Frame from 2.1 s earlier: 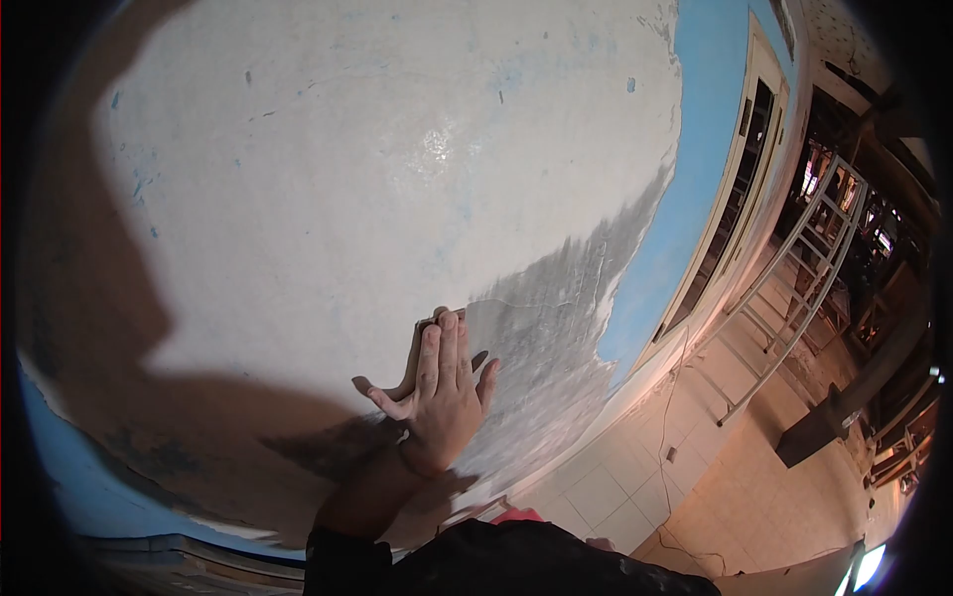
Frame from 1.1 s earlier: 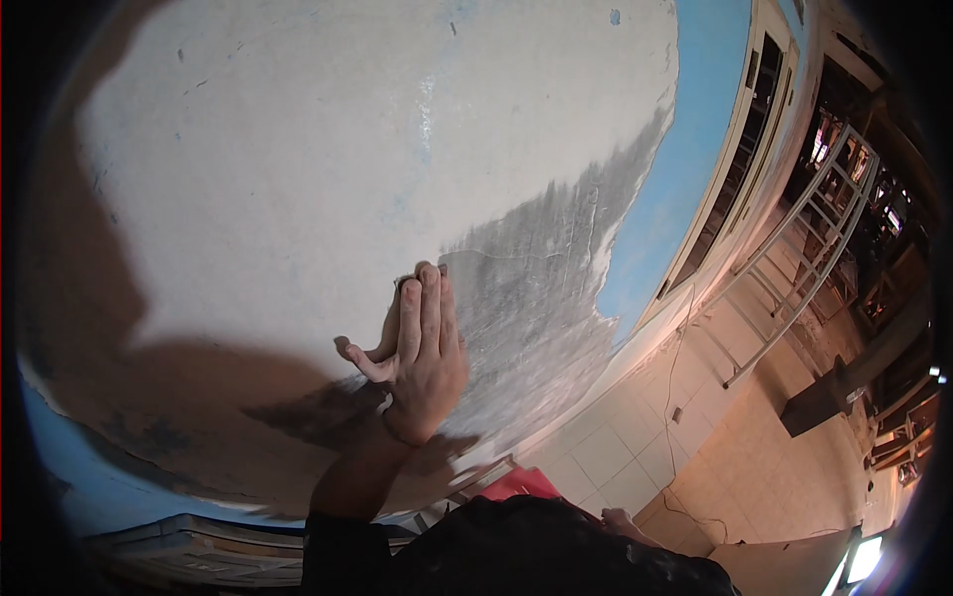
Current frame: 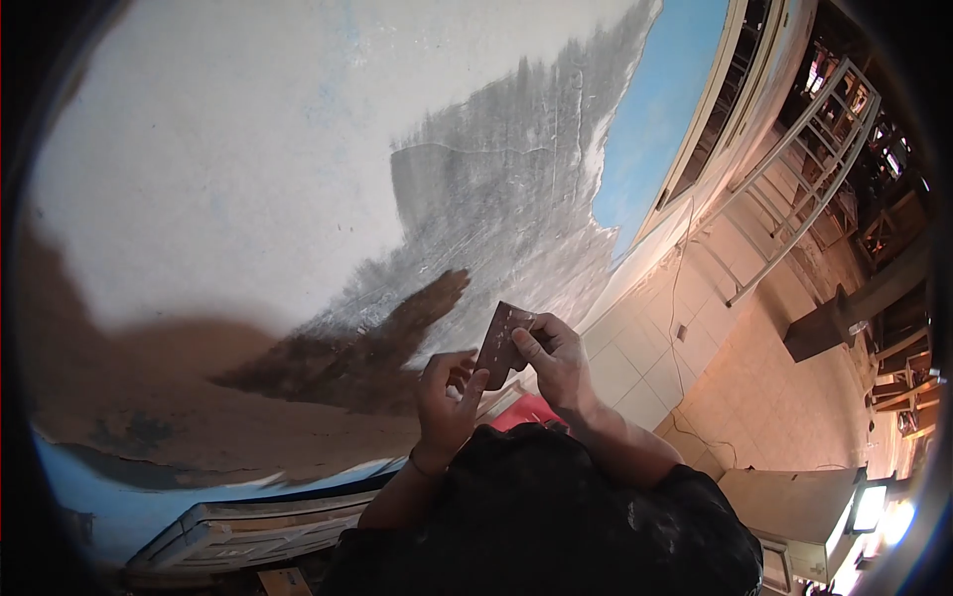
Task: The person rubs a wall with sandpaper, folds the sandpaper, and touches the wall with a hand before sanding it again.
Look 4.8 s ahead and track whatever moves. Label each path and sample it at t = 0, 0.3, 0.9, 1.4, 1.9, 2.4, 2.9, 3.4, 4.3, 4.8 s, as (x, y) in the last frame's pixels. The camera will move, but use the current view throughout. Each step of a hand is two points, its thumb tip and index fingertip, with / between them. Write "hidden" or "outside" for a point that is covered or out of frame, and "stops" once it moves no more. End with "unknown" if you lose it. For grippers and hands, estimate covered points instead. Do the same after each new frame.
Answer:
brown folded sandpaper: (505, 343) (511, 338) (499, 343) (495, 371) (451, 238) (425, 212) (433, 223) (428, 196) (434, 198) (429, 220)
left hand: (479, 375)/(468, 353) (485, 369)/(483, 360) (469, 355)/(469, 342) (469, 346)/(477, 336) (238, 480)/(224, 471) (168, 455)/(149, 463) (173, 455)/(150, 462) (170, 462)/(153, 462) (176, 460)/(157, 465) (183, 462)/(157, 465)
right hand: (517, 332)/(515, 332) (529, 320)/(524, 322) (530, 325)/(525, 330) (498, 349)/(475, 364) (448, 233)/(467, 249) (404, 200)/(434, 214) (408, 215)/(437, 236) (405, 196)/(445, 224) (405, 191)/(443, 229) (398, 210)/(440, 243)

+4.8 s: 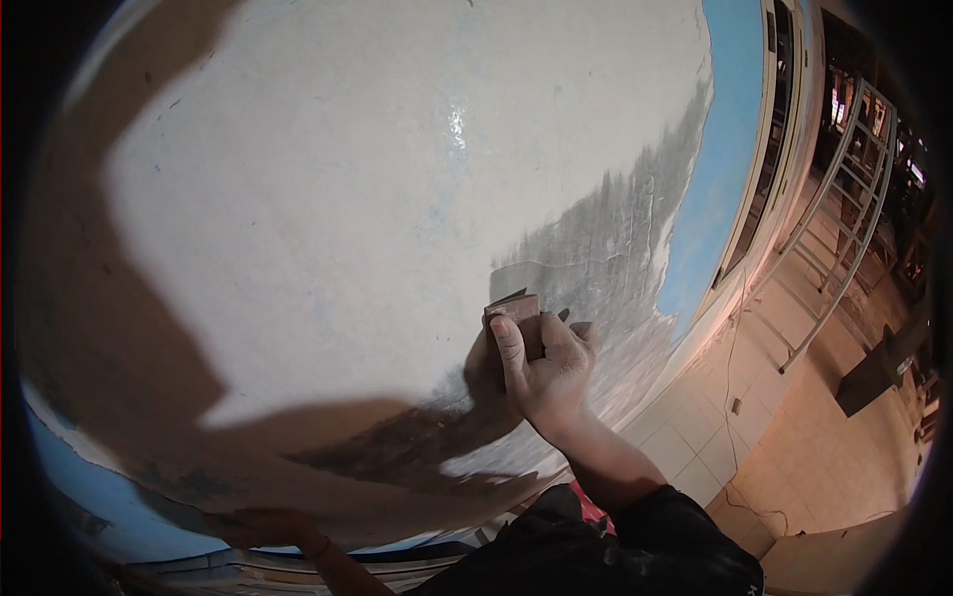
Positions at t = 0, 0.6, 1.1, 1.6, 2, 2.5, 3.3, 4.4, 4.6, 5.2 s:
brown folded sandpaper: (518, 329) (514, 306) (520, 334) (518, 320) (514, 320) (512, 301) (517, 303) (512, 284) (519, 334) (519, 294)
right hand: (490, 319)/(527, 350) (487, 295)/(526, 333) (494, 318)/(526, 352) (490, 306)/(522, 337) (487, 309)/(526, 342) (488, 299)/(528, 333) (488, 297)/(527, 333) (488, 279)/(526, 318) (491, 329)/(524, 358) (489, 285)/(521, 306)

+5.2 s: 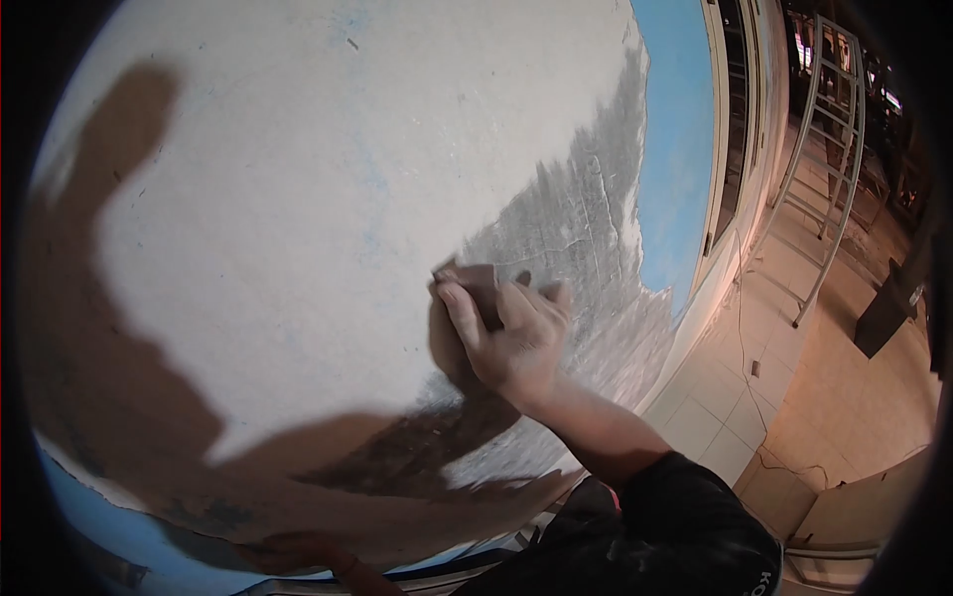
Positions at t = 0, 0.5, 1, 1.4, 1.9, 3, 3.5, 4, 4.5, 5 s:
brown folded sandpaper: (475, 297) (487, 333) (473, 312) (473, 311) (469, 282) (470, 284) (486, 324) (467, 298) (472, 293) (479, 301)
left hand: (261, 542)/(233, 543) (263, 543)/(235, 543) (263, 541)/(234, 544) (262, 541)/(234, 544) (262, 541)/(234, 544) (260, 540)/(233, 541) (262, 541)/(237, 543) (261, 541)/(235, 540) (235, 533)/(219, 531) (247, 526)/(235, 535)
right hand: (445, 293)/(480, 308) (460, 327)/(485, 338) (445, 302)/(486, 329) (448, 304)/(482, 317) (442, 280)/(482, 310) (441, 282)/(483, 312) (461, 311)/(469, 304) (439, 292)/(471, 310) (443, 287)/(460, 293) (444, 283)/(479, 313)

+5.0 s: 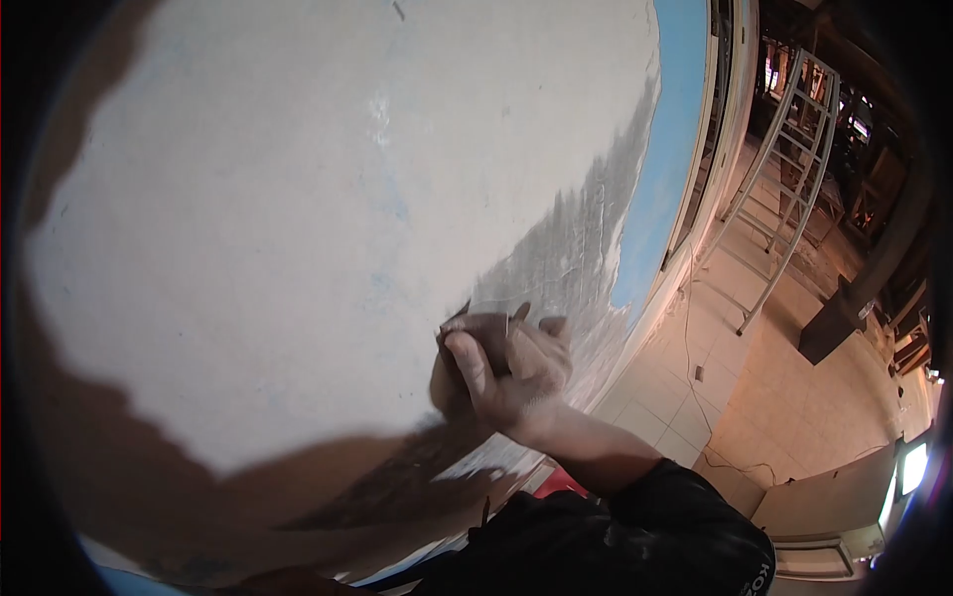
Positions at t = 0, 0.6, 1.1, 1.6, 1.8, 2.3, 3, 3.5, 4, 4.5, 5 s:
brown folded sandpaper: (481, 341) (473, 220) (478, 300) (472, 294) (480, 294) (476, 323) (477, 348) (483, 366) (469, 342) (476, 345) (539, 391)
left hand: (225, 575)/(213, 582) (231, 581)/(212, 587) (224, 581)/(212, 581) (225, 585)/(211, 581) (227, 582)/(214, 584) (230, 585)/(224, 585) (233, 589)/(221, 575) (241, 583)/(219, 585) stops
right hand: (442, 320)/(480, 353) (430, 197)/(480, 260) (455, 278)/(487, 277) (455, 260)/(492, 313) (459, 265)/(494, 314) (464, 302)/(495, 341) (453, 343)/(488, 363) (459, 351)/(490, 352) (446, 338)/(491, 361) (458, 350)/(498, 357) (537, 380)/(544, 389)

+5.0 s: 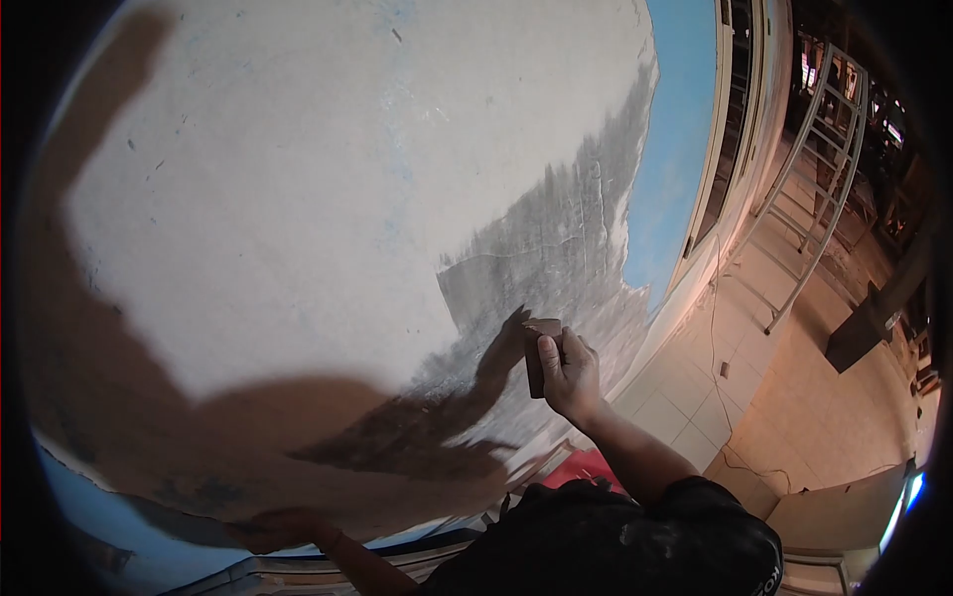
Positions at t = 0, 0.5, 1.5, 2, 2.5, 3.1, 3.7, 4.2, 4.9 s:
brown folded sandpaper: (541, 352) (496, 307) (475, 320) (462, 291) (465, 273) (469, 304) (472, 296) (473, 318) (469, 312)
left hand: (247, 521)/(222, 520) (250, 521)/(223, 523) (255, 515)/(232, 524) (300, 486)/(256, 501) stops
right hand: (538, 340)/(547, 351) (489, 307)/(509, 314) (458, 309)/(478, 326) (454, 278)/(476, 306) (463, 267)/(459, 256) (458, 297)/(481, 315) (456, 294)/(472, 309) (457, 310)/(481, 333) (457, 298)/(480, 324)

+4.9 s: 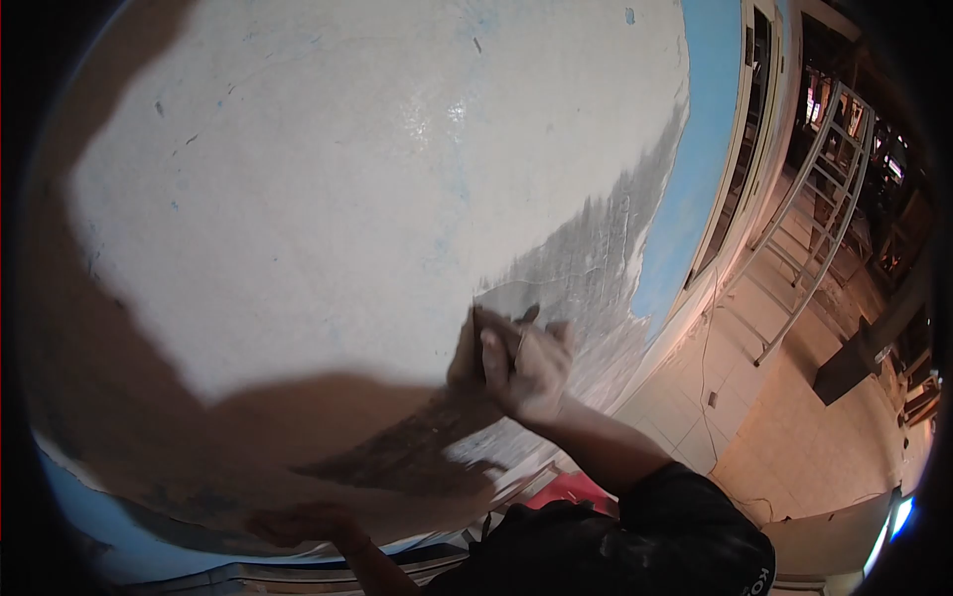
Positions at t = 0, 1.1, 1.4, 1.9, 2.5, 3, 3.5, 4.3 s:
brown folded sandpaper: (496, 337) (497, 320) (492, 291) (494, 329) (497, 323) (502, 303) (498, 346) (500, 345)
right hand: (485, 322)/(506, 349) (489, 311)/(512, 344) (480, 288)/(514, 320) (484, 315)/(509, 345) (497, 316)/(519, 348) (492, 305)/(518, 338) (488, 340)/(514, 367) (488, 335)/(510, 361)

